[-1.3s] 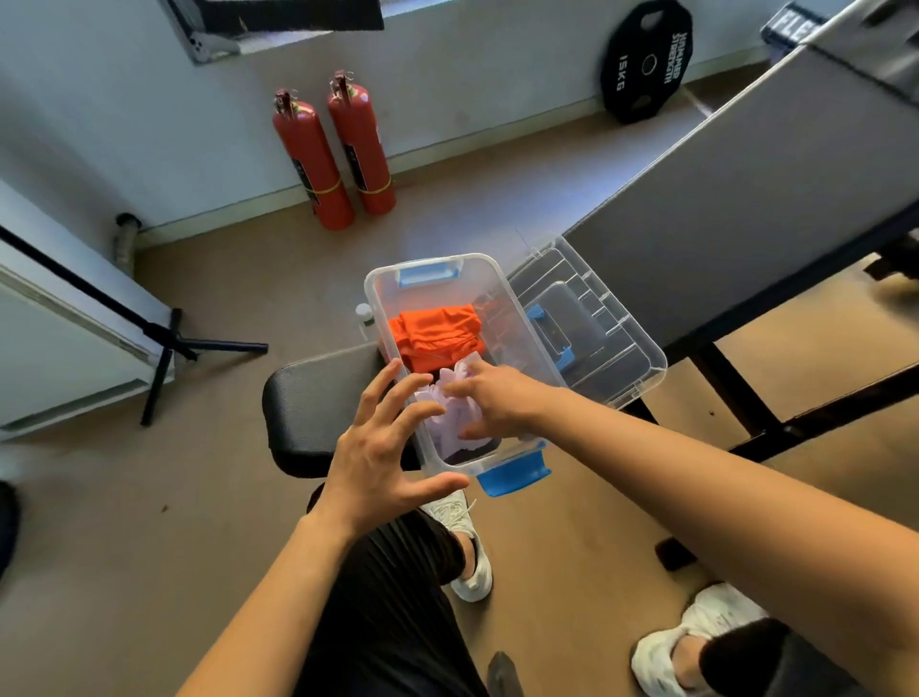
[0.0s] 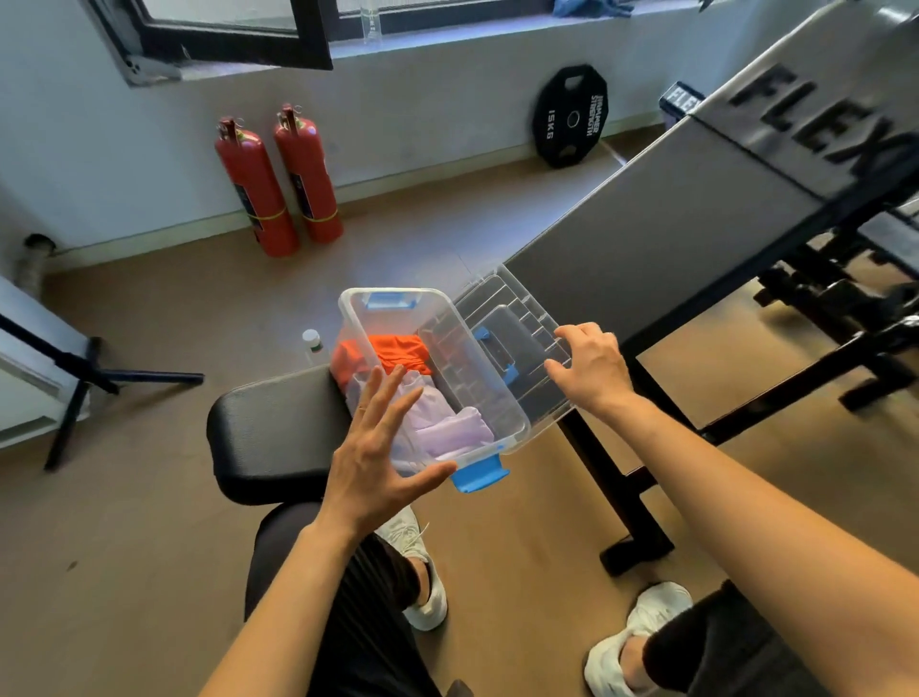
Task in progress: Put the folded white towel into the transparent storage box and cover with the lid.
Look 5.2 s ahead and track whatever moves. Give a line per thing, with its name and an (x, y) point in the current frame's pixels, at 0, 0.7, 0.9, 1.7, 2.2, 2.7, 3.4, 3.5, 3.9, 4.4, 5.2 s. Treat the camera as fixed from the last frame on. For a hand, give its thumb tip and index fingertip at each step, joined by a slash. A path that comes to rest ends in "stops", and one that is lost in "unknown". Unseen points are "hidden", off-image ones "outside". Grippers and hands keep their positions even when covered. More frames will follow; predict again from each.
transparent lid with blue handle: (510, 349) (516, 351) (522, 340) (429, 377) (434, 380) (444, 378) (459, 372) (456, 373) (442, 369) (443, 369) (450, 372)
left hand: (456, 456)/(421, 379) (448, 439)/(383, 357) (449, 442)/(383, 357) (395, 411)/(388, 389) (403, 391)/(380, 352) (408, 398)/(387, 360) (421, 334)/(415, 317) (423, 315)/(413, 294) (422, 311)/(407, 278) (413, 314)/(410, 284) (421, 329)/(430, 315)
right hand: (546, 360)/(559, 333) (555, 344)/(547, 348) (561, 326)/(556, 330) (412, 433)/(408, 392) (465, 493)/(472, 425) (488, 450)/(488, 433) (491, 415)/(494, 391) (475, 408)/(487, 367) (462, 414)/(469, 379) (460, 420)/(470, 380) (471, 408)/(477, 380)

